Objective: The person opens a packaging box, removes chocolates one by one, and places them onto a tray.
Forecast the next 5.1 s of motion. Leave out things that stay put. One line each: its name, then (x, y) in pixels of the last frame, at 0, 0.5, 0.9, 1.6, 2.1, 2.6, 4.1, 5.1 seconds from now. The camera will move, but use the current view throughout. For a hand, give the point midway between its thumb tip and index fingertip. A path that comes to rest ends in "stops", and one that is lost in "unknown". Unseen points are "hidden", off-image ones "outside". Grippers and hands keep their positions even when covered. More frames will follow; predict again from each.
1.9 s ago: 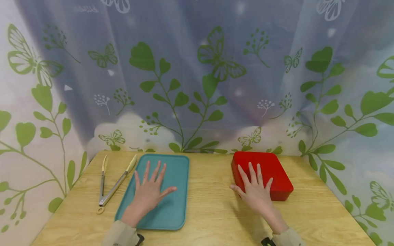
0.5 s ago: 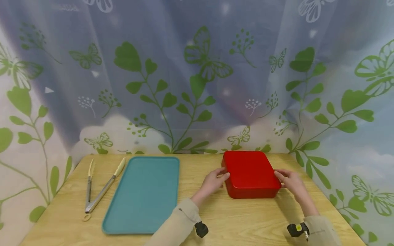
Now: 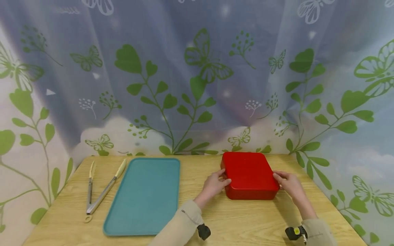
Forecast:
red square chocolate box: (250, 194) (239, 196) (230, 199) (214, 204) (207, 208) (204, 212) stops
red square lid: (249, 171) (239, 172) (230, 174) (216, 178) (209, 181) (206, 184) (206, 186) (204, 180)
left hand: (227, 172) (216, 173) (207, 175) (193, 180) (185, 184) (182, 187) (180, 181) (178, 171)
right hand: (270, 170) (260, 173) (251, 174) (238, 177) (232, 180) (229, 182) (228, 177) (226, 169)

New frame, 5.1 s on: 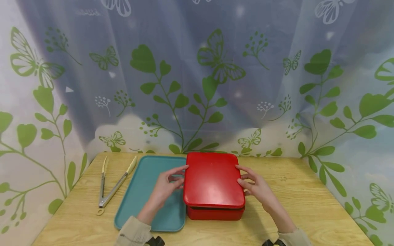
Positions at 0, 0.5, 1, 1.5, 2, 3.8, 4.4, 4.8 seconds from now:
red square lid: (213, 180) (211, 173) (211, 167) (212, 178) (238, 173) (279, 199) stops
left hand: (187, 170) (183, 164) (184, 166) (187, 171) (211, 166) (255, 197) (241, 166) (203, 157)
right hand: (235, 170) (237, 168) (238, 168) (236, 173) (259, 172) (298, 191) (264, 171) (236, 179)

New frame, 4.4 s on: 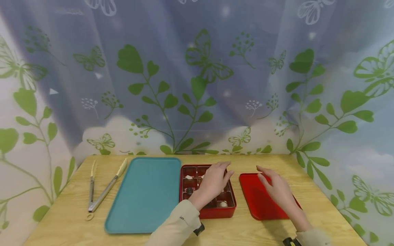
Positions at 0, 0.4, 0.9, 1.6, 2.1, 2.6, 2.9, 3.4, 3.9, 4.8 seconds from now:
metal tongs with yellow tips: (102, 188) (102, 188) (102, 188) (102, 184) (100, 183) (103, 169) (108, 167) (129, 164) (147, 159) (177, 151)
left hand: (231, 165) (194, 156) (141, 159) (108, 174) (111, 181) (109, 167) (118, 164) (143, 157) (164, 156) (184, 154)
right hand: (254, 168) (227, 177) (223, 183) unknown

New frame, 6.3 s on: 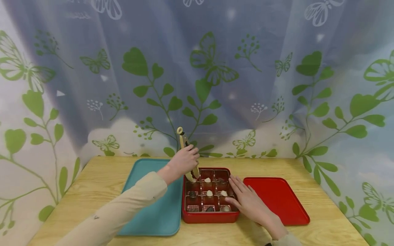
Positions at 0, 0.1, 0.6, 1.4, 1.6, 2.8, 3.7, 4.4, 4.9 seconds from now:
metal tongs with yellow tips: (187, 154) (189, 155) (187, 156) (166, 154) (157, 156) (113, 166) (145, 166) (186, 155) (199, 155)
white chocolate: (193, 180) (193, 180) (193, 180) (192, 172) (187, 170) (143, 173) hidden (143, 173) (143, 173)
left hand: (192, 162) (192, 163) (191, 165) (180, 157) (172, 158) (131, 164) (164, 163) (196, 156) (204, 160)

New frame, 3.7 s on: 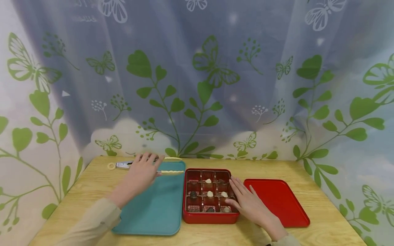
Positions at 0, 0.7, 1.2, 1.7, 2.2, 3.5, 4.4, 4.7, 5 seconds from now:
metal tongs with yellow tips: (147, 165) (188, 155) (200, 155) (206, 158) (203, 158) (157, 154) (134, 157) (128, 157) (127, 161)
white chocolate: (208, 181) (208, 181) (208, 181) (209, 181) (209, 181) (187, 166) (155, 170) stops
left hand: (166, 163) (198, 156) (205, 161) (207, 167) (207, 165) (173, 157) (152, 160) (147, 158) (145, 161)

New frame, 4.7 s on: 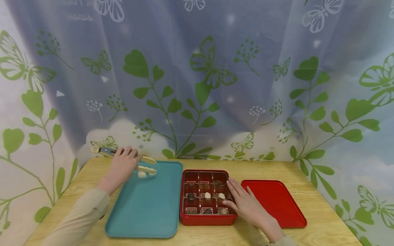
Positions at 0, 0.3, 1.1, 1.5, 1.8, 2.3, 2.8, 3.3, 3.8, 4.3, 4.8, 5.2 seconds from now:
metal tongs with yellow tips: (124, 158) (123, 163) (127, 163) (125, 167) (124, 166) (128, 169) (127, 169) (158, 163) (197, 155) (216, 157) (218, 160) (212, 155)
left hand: (144, 159) (141, 162) (146, 163) (145, 167) (144, 165) (148, 167) (147, 165) (176, 160) (207, 159) (218, 164) (219, 166) (217, 160)

